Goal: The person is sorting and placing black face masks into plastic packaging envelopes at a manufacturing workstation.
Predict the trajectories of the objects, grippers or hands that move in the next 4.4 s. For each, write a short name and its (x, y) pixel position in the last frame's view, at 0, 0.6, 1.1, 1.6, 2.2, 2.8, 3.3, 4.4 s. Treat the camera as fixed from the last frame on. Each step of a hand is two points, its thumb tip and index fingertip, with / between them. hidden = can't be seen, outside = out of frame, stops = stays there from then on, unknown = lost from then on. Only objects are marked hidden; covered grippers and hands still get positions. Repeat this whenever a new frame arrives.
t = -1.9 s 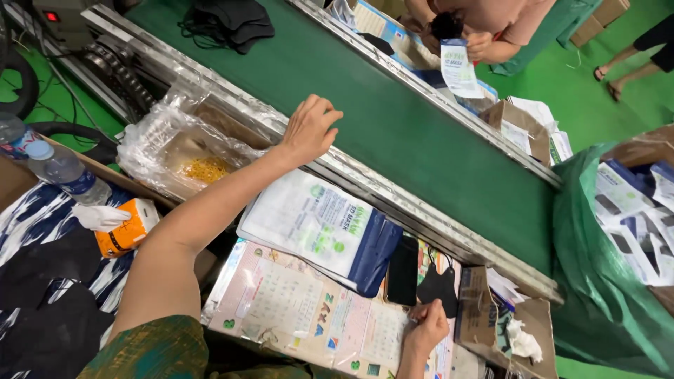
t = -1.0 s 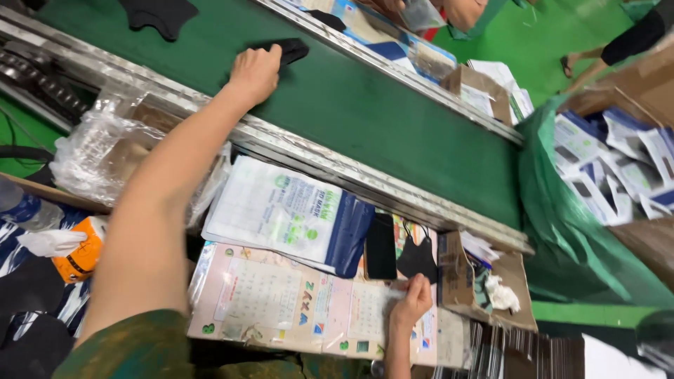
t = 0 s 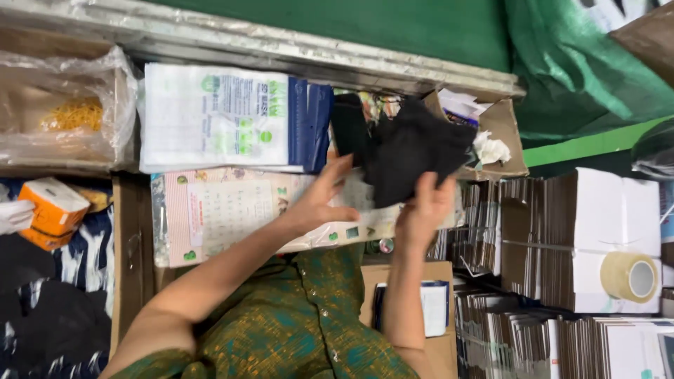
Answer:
stack of black face masks: (415, 153) (353, 198) (354, 198) (356, 189) (385, 169) (364, 161) (338, 169) hidden
white and blue plastic mask envelope: (227, 119) (227, 119) (227, 119) (227, 119) (216, 109) (245, 117) (287, 121) (364, 189)
left hand: (357, 206)/(349, 159) (348, 200)/(346, 153) (346, 202)/(360, 155) (353, 190)/(369, 150) (274, 117)/(268, 107) (297, 138)/(296, 139) (337, 152)/(334, 94) (373, 199)/(379, 167)
right hand: (423, 168)/(437, 151) (351, 209)/(358, 185) (345, 205)/(357, 168) (339, 202)/(350, 190) (371, 186)/(389, 170) (353, 182)/(373, 159) (350, 170)/(362, 150) (386, 193)/(387, 185)

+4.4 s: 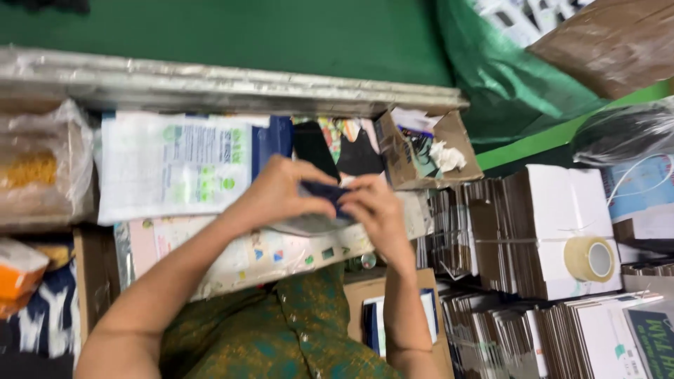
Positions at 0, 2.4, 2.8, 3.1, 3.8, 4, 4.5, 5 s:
right hand: (344, 212)/(343, 204) (339, 179)/(333, 197) (335, 178)/(332, 197) (342, 194)/(338, 214) (322, 201)/(318, 219) (330, 200)/(326, 221) (334, 196)/(329, 217) (326, 201)/(322, 221)

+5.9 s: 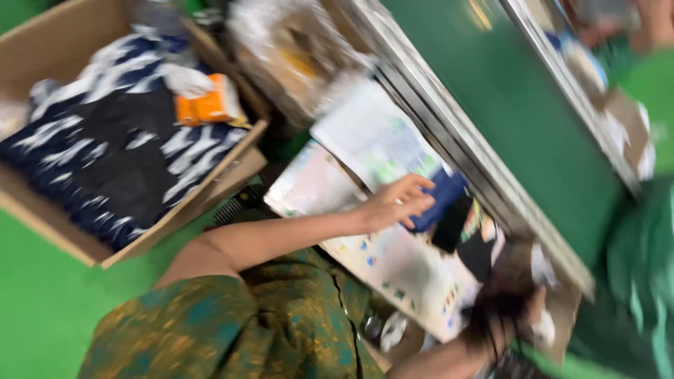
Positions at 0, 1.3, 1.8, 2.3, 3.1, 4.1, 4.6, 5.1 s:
stack of black face masks: (499, 314) (445, 246) (442, 254) (471, 260) (448, 224) hidden hidden hidden
white and blue plastic mask envelope: (381, 147) (381, 147) (381, 147) (384, 138) (410, 164) (468, 225) (516, 253) (520, 240)
left hand: (428, 203)/(431, 186) (421, 247)/(457, 223) (453, 252)/(480, 245) (403, 198)/(414, 175) (415, 200)/(423, 194) (485, 258)/(516, 229) (522, 258)/(534, 255) (535, 229)/(535, 224)
right hand: (507, 265)/(525, 259) (415, 253)/(440, 236) (398, 260)/(403, 255) (447, 259)/(465, 259) (423, 227)/(437, 220) (470, 255)/(482, 244) (516, 266)/(534, 263) (528, 261)/(544, 260)

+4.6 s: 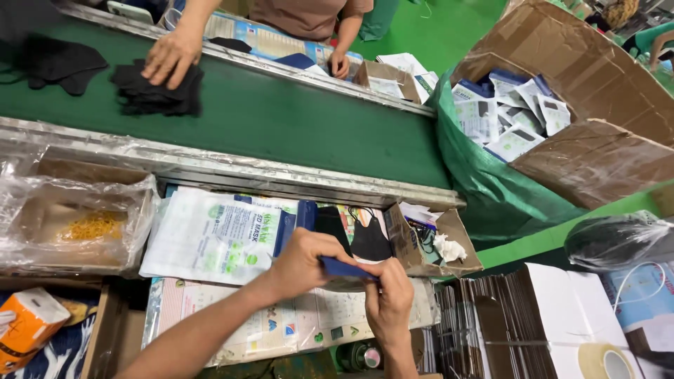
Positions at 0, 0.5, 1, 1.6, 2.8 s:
white and blue plastic mask envelope: (342, 274) (332, 265) (304, 265) hidden hidden
white and blue plastic mask envelope: (221, 238) (221, 238) (221, 238) (221, 238) (204, 224)
left hand: (351, 271)/(354, 263) (331, 250)/(331, 245) (311, 241)/(312, 237) (249, 298)/(247, 238) (206, 241)/(219, 203)
right hand: (359, 276)/(364, 265) (360, 268)/(365, 259) (335, 261)/(345, 263) (512, 169)/(483, 156) (289, 250)/(269, 243)

